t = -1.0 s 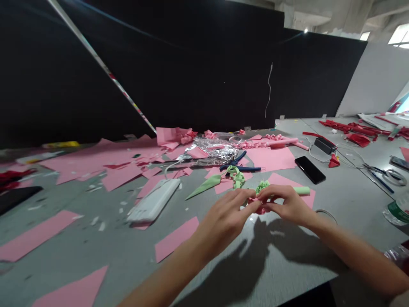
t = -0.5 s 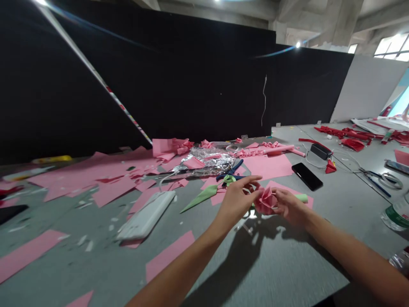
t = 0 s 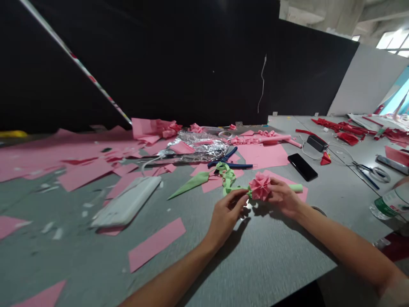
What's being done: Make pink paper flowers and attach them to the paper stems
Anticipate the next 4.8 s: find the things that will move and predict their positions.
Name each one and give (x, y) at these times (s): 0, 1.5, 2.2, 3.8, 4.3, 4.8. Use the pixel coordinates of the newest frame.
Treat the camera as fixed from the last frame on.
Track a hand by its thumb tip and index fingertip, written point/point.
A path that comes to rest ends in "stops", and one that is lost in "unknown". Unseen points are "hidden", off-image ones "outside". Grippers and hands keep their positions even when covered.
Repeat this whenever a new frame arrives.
pink paper flower: (260, 187) (251, 199) stops
right hand: (265, 186)/(260, 181) (253, 204)/(253, 199) (254, 200)/(254, 198) (257, 196)/(257, 196) stops

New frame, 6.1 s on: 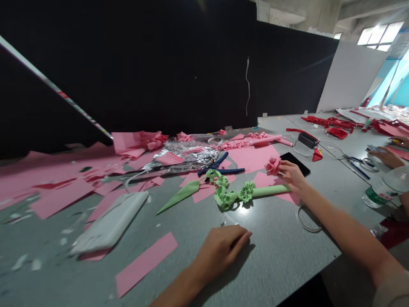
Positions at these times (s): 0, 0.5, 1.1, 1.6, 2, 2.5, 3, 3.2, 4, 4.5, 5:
pink paper flower: (273, 165) (260, 181) (252, 185) (255, 188) (253, 187) (256, 190) (258, 192) (257, 194) (265, 218) (234, 259) (234, 259)
green rolled paper stem: (266, 191) (266, 191) (266, 191) (266, 191) (266, 191) (266, 191) (266, 191) (266, 191) (266, 191) (282, 213) (245, 228)
pink paper sheet: (270, 182) (270, 182) (270, 182) (270, 182) (270, 182) (270, 182) (270, 182) (270, 182) (270, 182) (283, 196) (284, 192)
left hand: (248, 235)/(244, 247) (253, 191)/(249, 181) (245, 196)/(256, 196) (251, 199)/(259, 199) (248, 196)/(256, 198) (250, 199)/(259, 201) (253, 203)/(263, 204) (253, 203)/(263, 204) (261, 218)/(273, 214) (276, 210)/(278, 209) (267, 195)/(267, 197)
right hand: (277, 167)/(280, 164) (266, 180)/(265, 177) (261, 183)/(259, 179) (275, 170)/(277, 158) (259, 188)/(255, 178) (264, 182)/(259, 170) (264, 184)/(257, 179) (265, 183)/(258, 177) (279, 171)/(274, 170) (271, 193)/(266, 185) (281, 178)/(277, 176)

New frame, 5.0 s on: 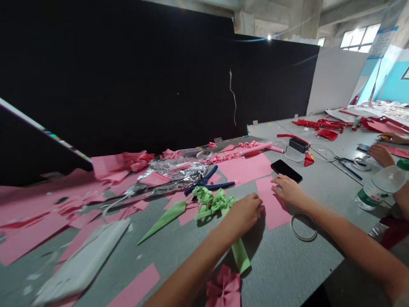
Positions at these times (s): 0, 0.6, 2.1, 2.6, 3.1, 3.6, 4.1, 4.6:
pink paper sheet: (273, 204) (268, 208) (261, 204) stops
left hand: (258, 207)/(258, 209) (268, 211)/(266, 198) (260, 191)/(255, 188) (260, 191)/(254, 187) (260, 191)/(254, 190) (260, 191)/(254, 188) (260, 190)/(257, 183) (256, 184)/(259, 179)
right hand: (272, 187)/(269, 184) (267, 192)/(258, 192) (269, 187)/(266, 176) (267, 190)/(264, 187) (269, 185)/(269, 165) (266, 191)/(264, 184) stops

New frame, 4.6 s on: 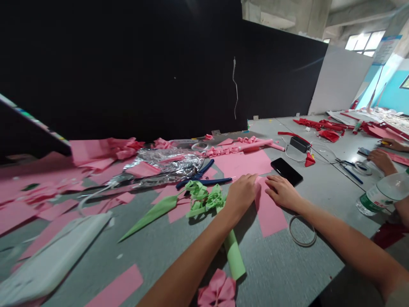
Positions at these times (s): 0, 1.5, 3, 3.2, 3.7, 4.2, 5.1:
left hand: (255, 183)/(259, 178) (258, 195)/(262, 193) (259, 194)/(262, 191) (260, 194)/(263, 190) (259, 194)/(262, 191) (260, 193)/(264, 189) (259, 193)/(264, 185)

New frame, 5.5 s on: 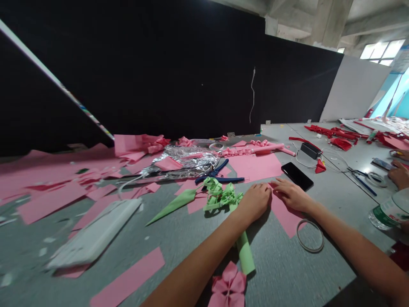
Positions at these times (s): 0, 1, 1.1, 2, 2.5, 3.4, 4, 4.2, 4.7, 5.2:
pink paper sheet: (284, 213) (276, 210) (275, 210) (277, 212) (279, 211) (278, 205) (269, 181) stops
left hand: (267, 195)/(271, 193) (270, 191)/(267, 187) (270, 190)/(269, 186) (269, 197)/(273, 190) (268, 196)/(272, 190) (276, 183)/(274, 179) (254, 183)/(255, 179) stops
right hand: (278, 193)/(270, 191) (275, 200)/(274, 190) (275, 200)/(273, 188) (276, 198)/(269, 185) (279, 195)/(271, 182) (288, 189)/(288, 194) (288, 185)/(285, 181) (288, 187)/(284, 182) (287, 186)/(284, 183) (286, 187)/(283, 185)

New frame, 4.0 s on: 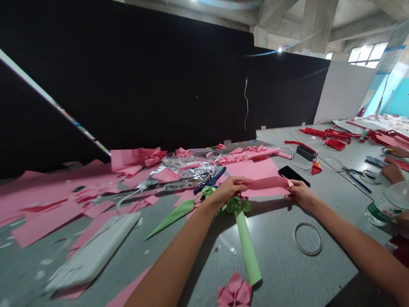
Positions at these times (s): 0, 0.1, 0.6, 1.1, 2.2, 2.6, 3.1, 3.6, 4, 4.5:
pink paper sheet: (266, 186) (266, 187) (265, 188) (264, 187) (265, 183) (267, 190) (266, 189) (276, 225) (278, 225) (279, 228)
left hand: (251, 189)/(253, 184) (248, 191)/(252, 186) (249, 190)/(252, 186) (249, 188)/(250, 186) (248, 179)/(249, 176) (251, 180)/(253, 183) (251, 177)/(247, 184) (268, 189)/(267, 181) (264, 197)/(269, 199) (267, 206)/(271, 208)
right hand: (285, 188)/(282, 184) (285, 190)/(281, 185) (284, 189)/(281, 186) (283, 190)/(281, 189) (285, 181)/(281, 182) (281, 188)/(280, 188) (283, 187)/(283, 188) (272, 195)/(272, 196) (275, 195)/(274, 198) (275, 202)/(268, 198)

